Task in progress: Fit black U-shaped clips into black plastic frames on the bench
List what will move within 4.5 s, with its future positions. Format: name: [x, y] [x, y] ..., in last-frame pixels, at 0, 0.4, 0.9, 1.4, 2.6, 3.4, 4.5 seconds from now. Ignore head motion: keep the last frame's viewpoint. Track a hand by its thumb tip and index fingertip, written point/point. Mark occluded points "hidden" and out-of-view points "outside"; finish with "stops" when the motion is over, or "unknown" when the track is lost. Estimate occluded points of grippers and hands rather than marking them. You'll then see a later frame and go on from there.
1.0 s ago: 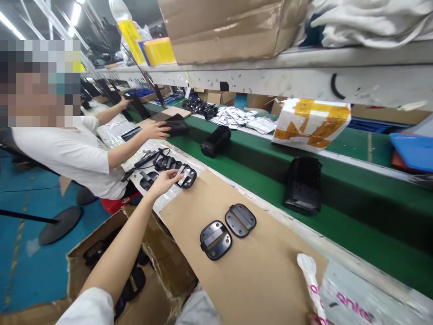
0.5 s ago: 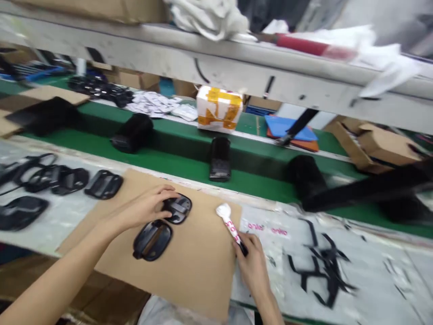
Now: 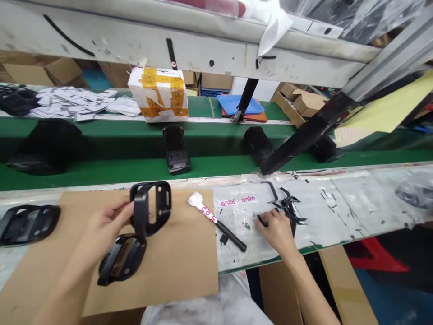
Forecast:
black plastic frame: [152, 207] [195, 214] [193, 222] [203, 233] [214, 223] [189, 207] [205, 200]
hammer with white wrapped head: [216, 221] [216, 221] [216, 221] [216, 221] [216, 221] [205, 216] [207, 226]
black U-shaped clip: [262, 220] [217, 196] [194, 231] [188, 228] [193, 226] [173, 208] [189, 203]
left hand: [142, 204]/[146, 202] [186, 217]/[191, 210] [179, 217]/[189, 216] [196, 223]/[196, 221] [192, 236]/[196, 241] [173, 208]/[179, 203] [186, 206]/[185, 192]
right hand: [257, 215]/[262, 221] [227, 214]/[226, 213] [201, 241]/[187, 240] [204, 243]/[215, 206] [209, 231]/[209, 196] [212, 224]/[214, 212] [214, 239]/[218, 245]

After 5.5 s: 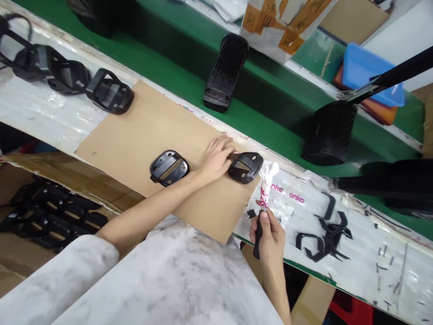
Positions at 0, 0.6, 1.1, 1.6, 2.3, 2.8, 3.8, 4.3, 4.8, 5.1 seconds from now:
black plastic frame: [246, 167] [279, 198] [260, 182] [246, 171] [245, 163] [250, 163] [251, 157] stops
hammer with white wrapped head: [263, 204] [294, 193] [271, 202] [256, 183] [272, 201] [250, 202] [252, 198] [254, 196] stops
black U-shaped clip: [233, 158] [253, 177] [240, 171] [238, 168] [240, 151] [244, 150] [249, 142] stops
left hand: [229, 158]/[237, 153] [258, 196]/[252, 200] [254, 172]/[242, 193] [238, 170]/[230, 172] [240, 151]/[235, 155] [246, 157]/[243, 151] [247, 150]/[237, 150] stops
right hand: [262, 210]/[255, 211] [260, 202]/[265, 205] [251, 206]/[249, 208] [243, 183]/[239, 185] [264, 212]/[254, 206] [247, 213]/[243, 201] unknown

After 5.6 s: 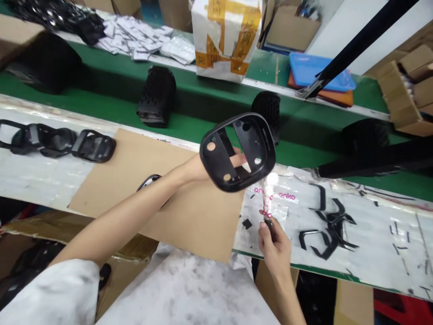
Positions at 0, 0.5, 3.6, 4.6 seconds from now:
black plastic frame: [237, 152] [244, 172] [13, 176] [13, 176]
black plastic frame: [152, 185] [152, 185] [212, 192] [218, 209]
hammer with white wrapped head: [247, 207] [251, 211] [261, 209] [261, 209]
black U-shaped clip: [226, 154] [225, 142] outside outside
black U-shaped clip: [322, 193] [322, 193] [232, 196] [226, 209]
left hand: [253, 161]/[246, 169] [239, 169]/[224, 181] [213, 174]/[218, 180] [213, 186]/[215, 194]

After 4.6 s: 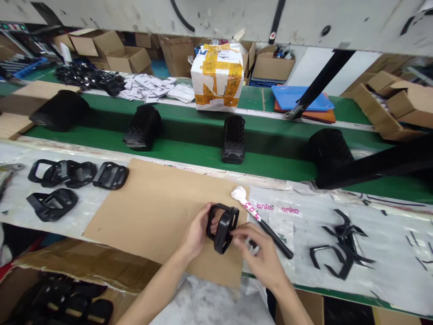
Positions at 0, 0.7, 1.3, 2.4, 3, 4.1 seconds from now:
black plastic frame: [223, 227] [241, 233] [247, 226] [230, 192] [228, 197] [231, 190]
hammer with white wrapped head: [260, 222] [260, 222] [260, 222] [260, 222] [263, 220] [244, 225]
black U-shaped clip: [230, 226] [223, 234] [228, 225] [226, 180] [225, 183] [227, 178]
left hand: [216, 204]/[219, 212] [225, 216]/[225, 229] [229, 225]/[228, 232] [221, 189]/[225, 188] [222, 189]/[223, 187] [220, 185]/[222, 187]
right hand: [235, 239]/[231, 232] [235, 243]/[238, 209] [241, 228]/[244, 199] [249, 221]/[254, 203] [268, 232]/[268, 230] [250, 244]/[249, 234]

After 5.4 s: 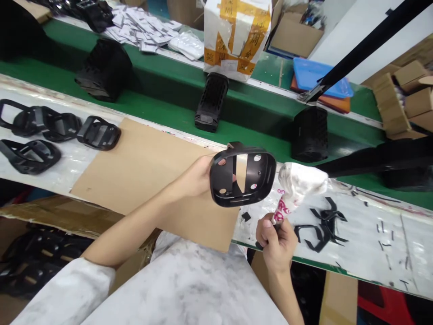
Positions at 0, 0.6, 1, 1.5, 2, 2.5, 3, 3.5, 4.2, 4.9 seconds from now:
black plastic frame: [242, 177] [227, 167] [228, 203] [233, 188] [226, 175] [227, 174] [229, 172] [229, 176] [230, 169] [225, 163]
hammer with white wrapped head: [283, 208] [276, 211] [245, 213] [248, 191] [247, 191] [239, 209] [245, 206] [237, 203] [241, 198] [237, 198]
black U-shaped clip: [233, 146] [221, 178] [215, 194] [222, 180] [223, 162] [226, 160] [228, 160] [228, 164] [226, 156] [223, 150]
left hand: [236, 177]/[237, 168] [226, 177]/[224, 176] [215, 196]/[207, 203] [217, 185]/[219, 175] [218, 168]/[229, 151] [221, 170]/[227, 151] [220, 165]/[228, 150] [227, 167]/[227, 155] [225, 163]/[220, 164] [223, 160]/[217, 161]
right hand: [266, 217]/[267, 231] [262, 221]/[256, 226] [230, 222]/[231, 212] [231, 196]/[231, 205] [234, 197]/[230, 197] [240, 225]/[237, 215] [245, 221]/[243, 209] [240, 215]/[238, 206] [243, 210]/[242, 201] [241, 210]/[241, 193]

